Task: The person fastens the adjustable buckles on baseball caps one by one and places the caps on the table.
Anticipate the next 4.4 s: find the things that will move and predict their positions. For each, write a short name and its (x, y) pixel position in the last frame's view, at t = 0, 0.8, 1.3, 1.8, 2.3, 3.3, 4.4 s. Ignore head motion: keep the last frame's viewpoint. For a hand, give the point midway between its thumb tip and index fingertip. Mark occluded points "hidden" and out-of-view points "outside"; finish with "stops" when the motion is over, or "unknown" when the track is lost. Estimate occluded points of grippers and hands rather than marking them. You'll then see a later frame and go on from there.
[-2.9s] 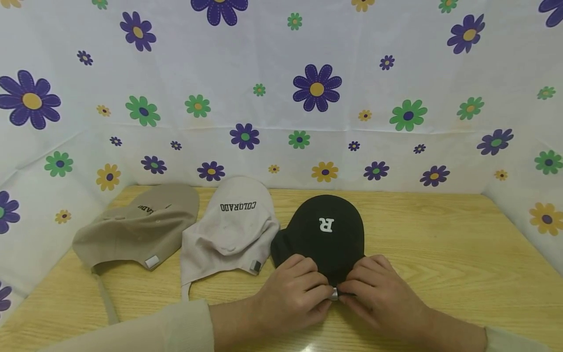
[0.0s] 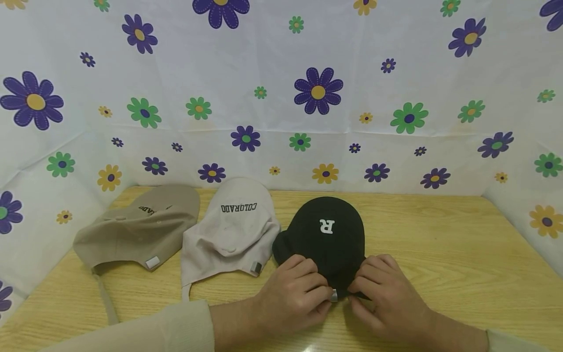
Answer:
right hand: (338, 286) (327, 287) (327, 289) (330, 290) (333, 289) (339, 286) (347, 287)

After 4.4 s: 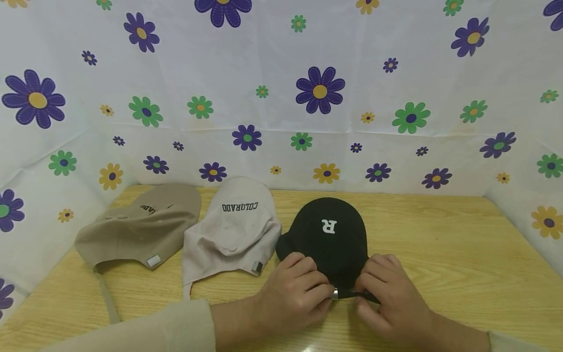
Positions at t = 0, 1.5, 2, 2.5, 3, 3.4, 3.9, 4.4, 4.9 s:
right hand: (348, 287) (327, 286) (331, 287) (336, 288) (338, 289) (335, 285) (325, 288) (326, 294) (326, 294)

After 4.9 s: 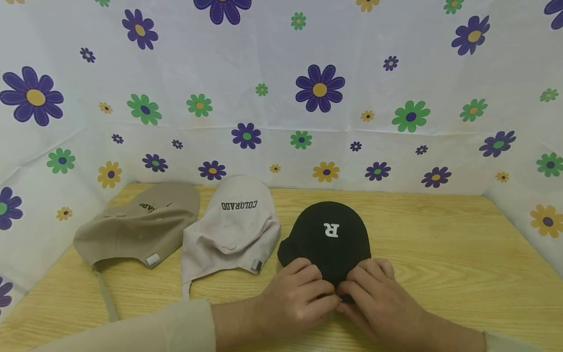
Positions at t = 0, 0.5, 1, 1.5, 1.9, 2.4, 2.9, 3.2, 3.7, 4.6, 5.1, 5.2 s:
black baseball cap with white R: (327, 247) (327, 247) (329, 245) (336, 240) (340, 238) (349, 238) (358, 235) (367, 235) (388, 234) (449, 233) (468, 231) (472, 230)
left hand: (324, 290) (326, 290) (323, 289) (318, 285) (313, 282) (294, 279) (271, 274) (260, 271) (240, 265) (210, 261) (192, 258) (191, 259)
right hand: (326, 293) (325, 293) (328, 290) (333, 283) (341, 279) (354, 278) (370, 277) (381, 276) (404, 273) (461, 270) (477, 269) (478, 268)

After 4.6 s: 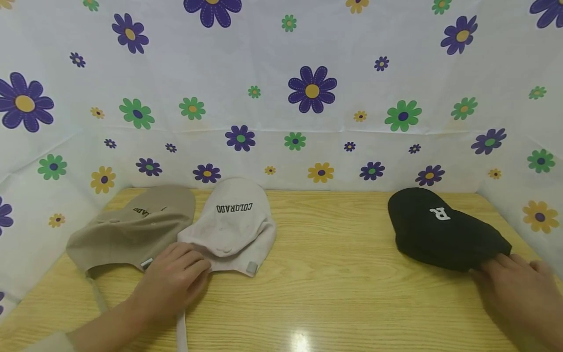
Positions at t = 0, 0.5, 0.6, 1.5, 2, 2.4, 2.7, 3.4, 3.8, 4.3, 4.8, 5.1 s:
black baseball cap with white R: (442, 231) (462, 228) (465, 228) stops
light grey COLORADO baseball cap: (230, 231) (230, 231) (230, 230) (231, 230) (234, 230) (237, 230) (241, 231) (248, 233) (255, 234) (268, 238) (285, 244) (298, 248)
left hand: (205, 264) (186, 261) (185, 262) (192, 276) (197, 277) (203, 278) (208, 281) (222, 286) (229, 288) (240, 291) (254, 297) (264, 302)
right hand: (455, 268) (471, 266) (472, 265) (462, 268) (439, 270) (425, 270) (419, 271) (411, 270) (403, 269) (393, 269) (377, 271) (367, 272)

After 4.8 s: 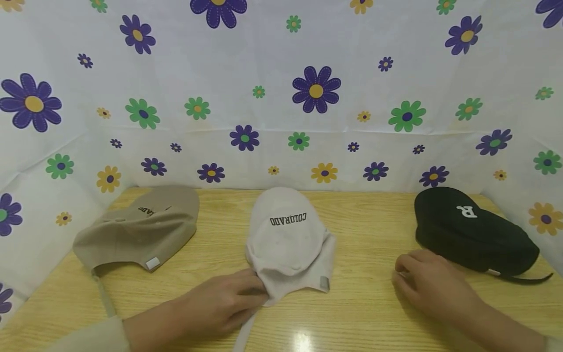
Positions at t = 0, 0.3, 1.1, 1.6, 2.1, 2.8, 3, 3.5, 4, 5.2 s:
light grey COLORADO baseball cap: (289, 243) (301, 247) (323, 244) (323, 244) (321, 248) (321, 248) (321, 247) (320, 247) (317, 247) (315, 246)
left hand: (258, 296) (267, 301) (288, 295) (277, 305) (283, 344) (291, 343) (292, 341) (295, 329) (288, 316) (292, 298)
right hand: (380, 271) (370, 273) (343, 278) (340, 281) (337, 288) (338, 290) (338, 290) (336, 288) (330, 288) (325, 289)

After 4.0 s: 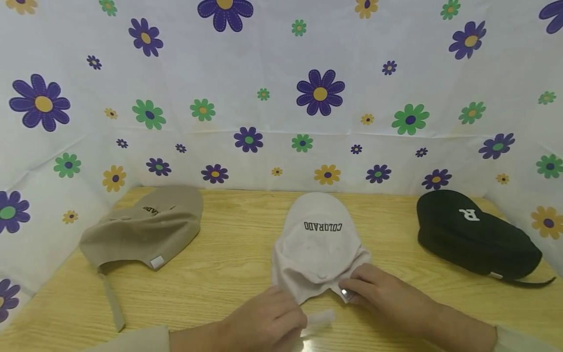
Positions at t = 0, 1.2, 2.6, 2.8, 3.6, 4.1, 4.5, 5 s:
left hand: (292, 315) (296, 296) (306, 283) (307, 283) (307, 282) (310, 284) (309, 285) (304, 284)
right hand: (332, 287) (328, 289) (318, 280) stops

